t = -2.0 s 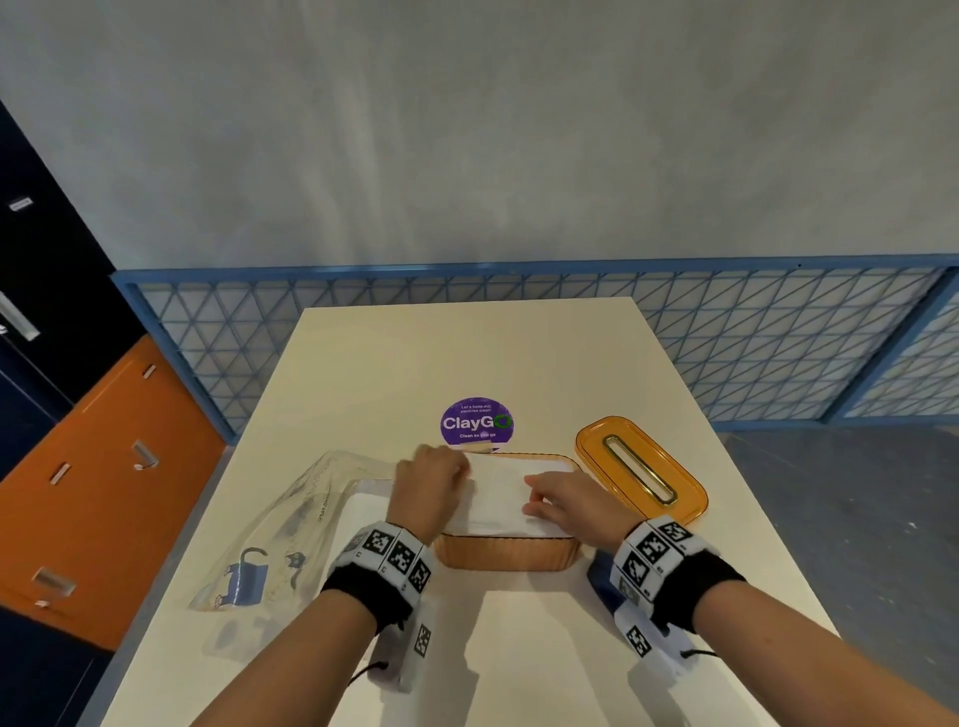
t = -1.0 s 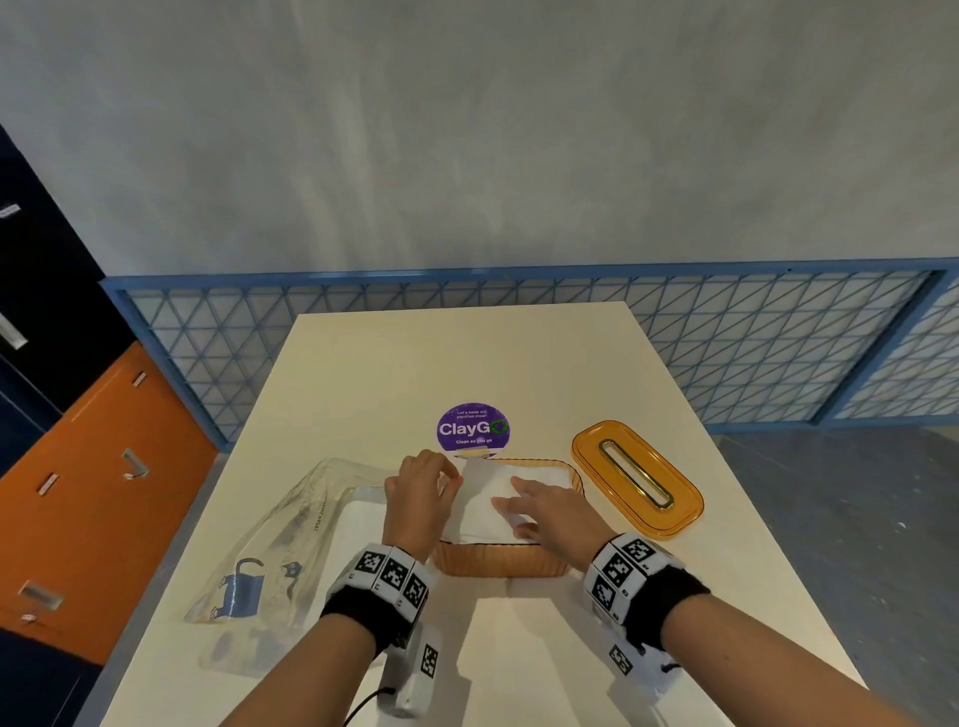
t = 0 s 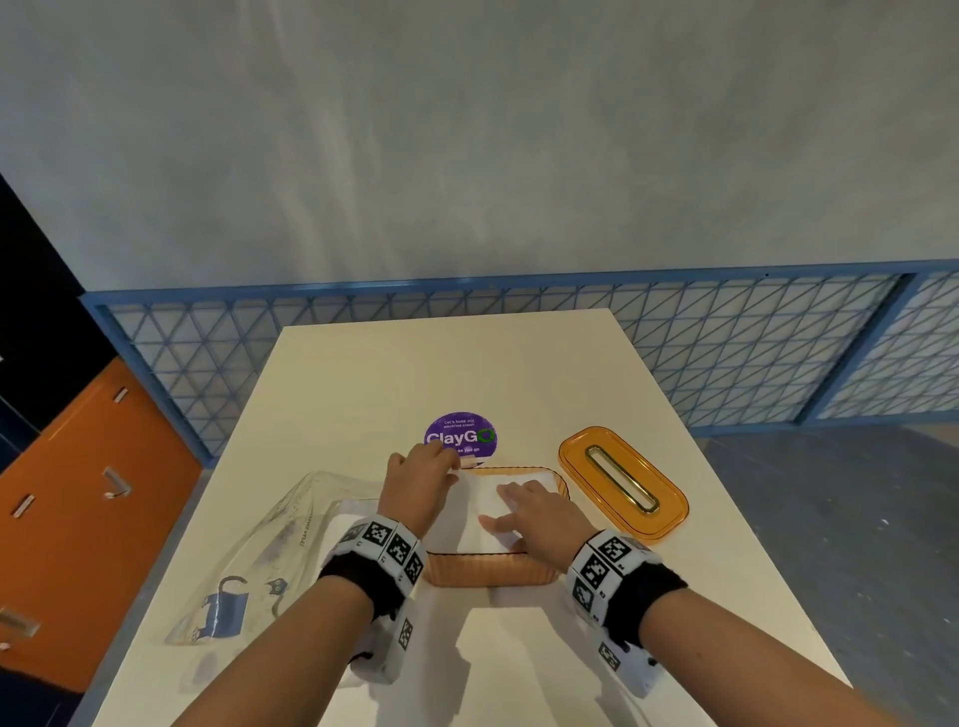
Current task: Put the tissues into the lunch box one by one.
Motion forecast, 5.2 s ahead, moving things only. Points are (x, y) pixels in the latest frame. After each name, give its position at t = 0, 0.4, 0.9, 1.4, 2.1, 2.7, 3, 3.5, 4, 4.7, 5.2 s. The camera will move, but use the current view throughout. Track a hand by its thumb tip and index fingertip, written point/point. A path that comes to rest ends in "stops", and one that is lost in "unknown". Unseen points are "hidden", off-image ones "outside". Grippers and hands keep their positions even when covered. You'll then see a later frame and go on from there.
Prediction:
white tissue: (479, 513) (476, 513) (473, 509) (497, 511) (500, 509) (505, 507) (505, 508) (488, 504) stops
left hand: (453, 465)/(457, 453) (440, 504)/(446, 492) (436, 494)/(436, 483) (441, 491)/(437, 493) (478, 542)/(481, 510) (478, 517)/(480, 516) (472, 495)/(467, 496) (473, 533)/(473, 512) (469, 514)/(468, 508) (451, 526)/(454, 516) (444, 482)/(446, 481)
right hand: (509, 534)/(484, 507) (512, 538)/(480, 513) (499, 521)/(477, 496) (537, 462)/(531, 462) (537, 467)/(530, 468) (571, 496)/(572, 477) (556, 503)/(558, 467) (529, 522)/(509, 492) (526, 519)/(524, 505) (532, 530)/(524, 514) (536, 479)/(545, 491)

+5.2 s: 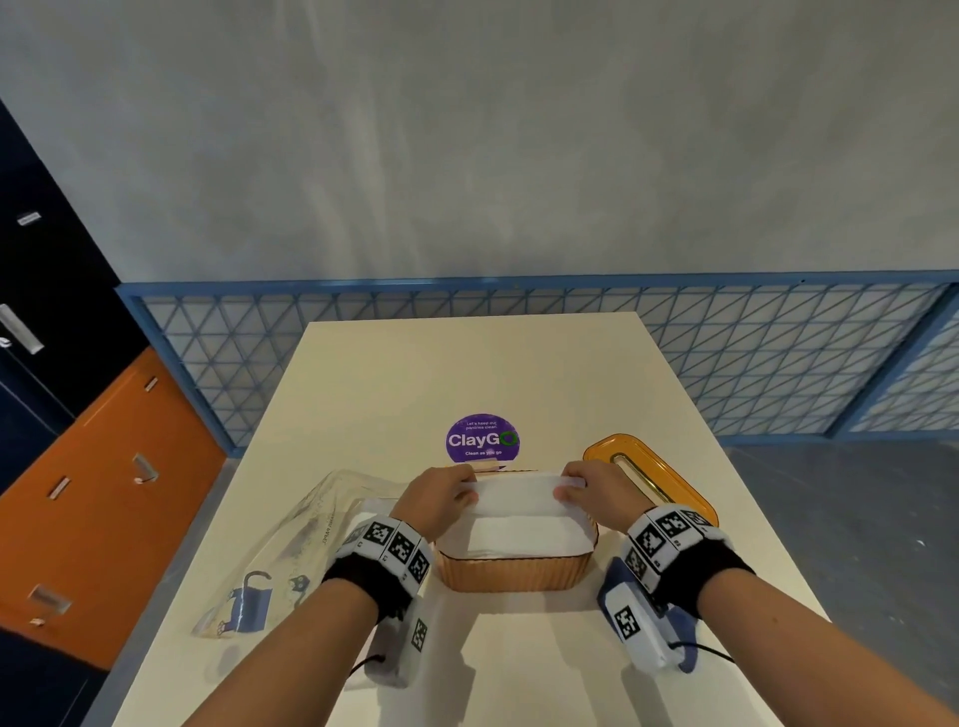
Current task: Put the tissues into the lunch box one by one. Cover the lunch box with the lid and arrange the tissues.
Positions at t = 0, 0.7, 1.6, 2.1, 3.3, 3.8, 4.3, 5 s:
orange slotted lid: (650, 481) (650, 481) (650, 481) (650, 481) (554, 473) (518, 499) (511, 517) (517, 520)
left hand: (468, 486)/(470, 485) (468, 552)/(463, 556) (485, 534)/(503, 506) (484, 535)/(529, 505) (517, 535)/(528, 502) (483, 513)/(480, 474) (456, 524)/(451, 494) (488, 520)/(489, 517)
right hand: (562, 487)/(571, 500) (591, 548)/(575, 534) (573, 537)/(538, 509) (576, 533)/(543, 513) (587, 553)/(576, 435) (565, 556)/(530, 444) (554, 572)/(514, 467) (543, 515)/(524, 505)

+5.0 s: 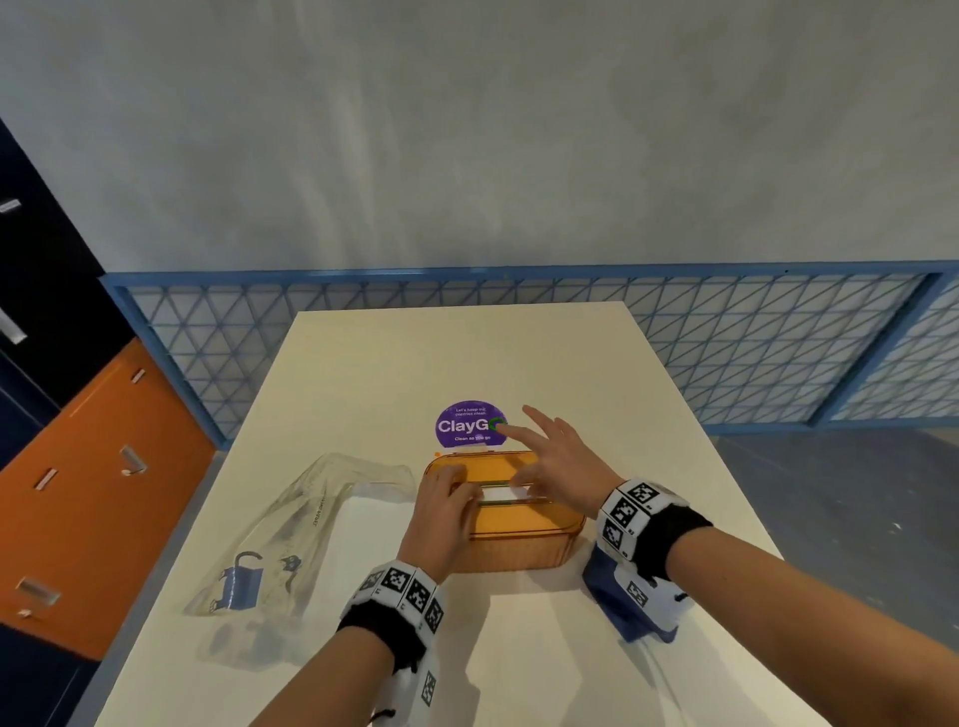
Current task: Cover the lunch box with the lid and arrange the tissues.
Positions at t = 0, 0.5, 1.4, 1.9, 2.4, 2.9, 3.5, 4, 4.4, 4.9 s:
white tissue: (502, 493) (489, 496) (506, 489) (505, 491) (512, 485) (508, 484) (502, 482) (504, 479) (503, 477) (504, 471)
left hand: (476, 500)/(477, 498) (475, 494)/(477, 488) (484, 472)/(485, 463) (492, 476)/(498, 470) (499, 463)/(499, 454) (496, 471)/(502, 447) (453, 458)/(455, 449) (443, 466)/(449, 472) (439, 462)/(440, 474) (443, 453)/(448, 465)
right hand: (530, 495)/(511, 486) (522, 516)/(517, 507) (507, 495)/(509, 475) (513, 468)/(514, 468) (508, 480)/(508, 464) (505, 471)/(510, 457) (539, 461)/(536, 458) (566, 456)/(557, 453) (569, 457)/(562, 464) (560, 455)/(563, 456)

